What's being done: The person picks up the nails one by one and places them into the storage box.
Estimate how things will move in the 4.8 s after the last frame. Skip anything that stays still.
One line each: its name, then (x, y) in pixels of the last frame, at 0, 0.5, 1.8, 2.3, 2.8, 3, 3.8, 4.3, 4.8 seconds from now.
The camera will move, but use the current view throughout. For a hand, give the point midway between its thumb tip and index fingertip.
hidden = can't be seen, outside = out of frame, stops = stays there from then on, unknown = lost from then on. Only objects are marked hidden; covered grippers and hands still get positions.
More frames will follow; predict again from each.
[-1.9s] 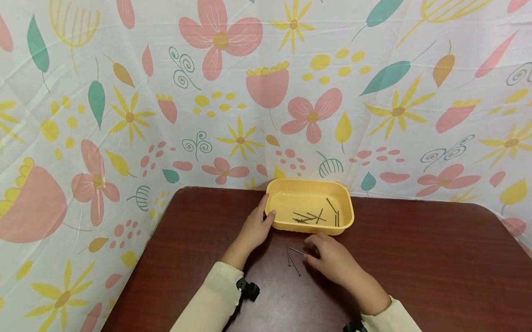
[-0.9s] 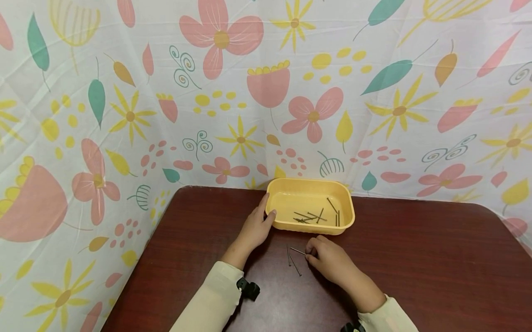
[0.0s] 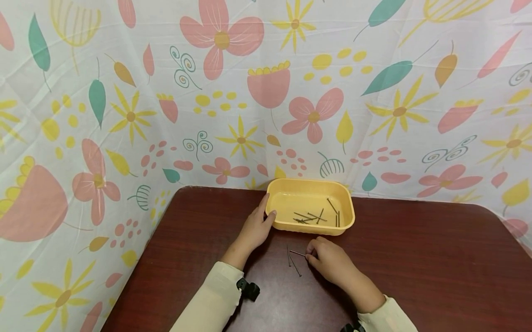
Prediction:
dark metal nail: (299, 254) (300, 252) (311, 224) (318, 212) (320, 205) (319, 206) hidden hidden hidden
right hand: (316, 257) (316, 254) (328, 230) (335, 217) (336, 211) (335, 209) (334, 206) (332, 211) (328, 220)

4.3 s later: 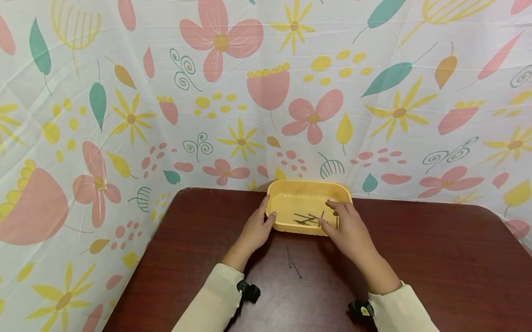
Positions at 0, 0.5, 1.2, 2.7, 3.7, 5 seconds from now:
dark metal nail: (296, 268) (296, 268) (296, 268) (295, 265) (296, 264) (300, 241)
right hand: (332, 213) (329, 222) (319, 243) (309, 272) (315, 271) (316, 251)

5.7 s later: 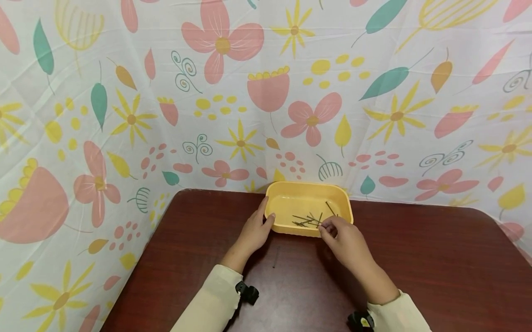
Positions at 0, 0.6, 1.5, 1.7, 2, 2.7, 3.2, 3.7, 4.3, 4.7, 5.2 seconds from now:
dark metal nail: (315, 219) (319, 209) (307, 208) stops
dark metal nail: (275, 258) (275, 258) (275, 258) (275, 258) (275, 258) (275, 258) (275, 258) (275, 258) (274, 259) (280, 262) (285, 265)
right hand: (329, 229) (333, 217) (328, 210) (327, 211) (325, 213) (316, 224) (300, 241) (289, 257) (287, 266) (291, 267) (295, 269)

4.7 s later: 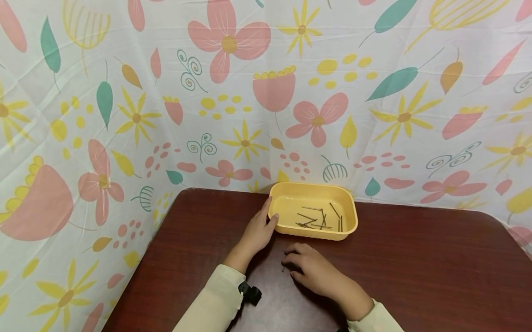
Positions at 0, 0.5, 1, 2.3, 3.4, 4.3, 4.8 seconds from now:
dark metal nail: (285, 263) (291, 266) (292, 267) (293, 266) (307, 244) (322, 222) (327, 213)
right hand: (294, 269) (299, 271) (301, 271) (303, 271) (312, 248) (328, 225) (333, 214)

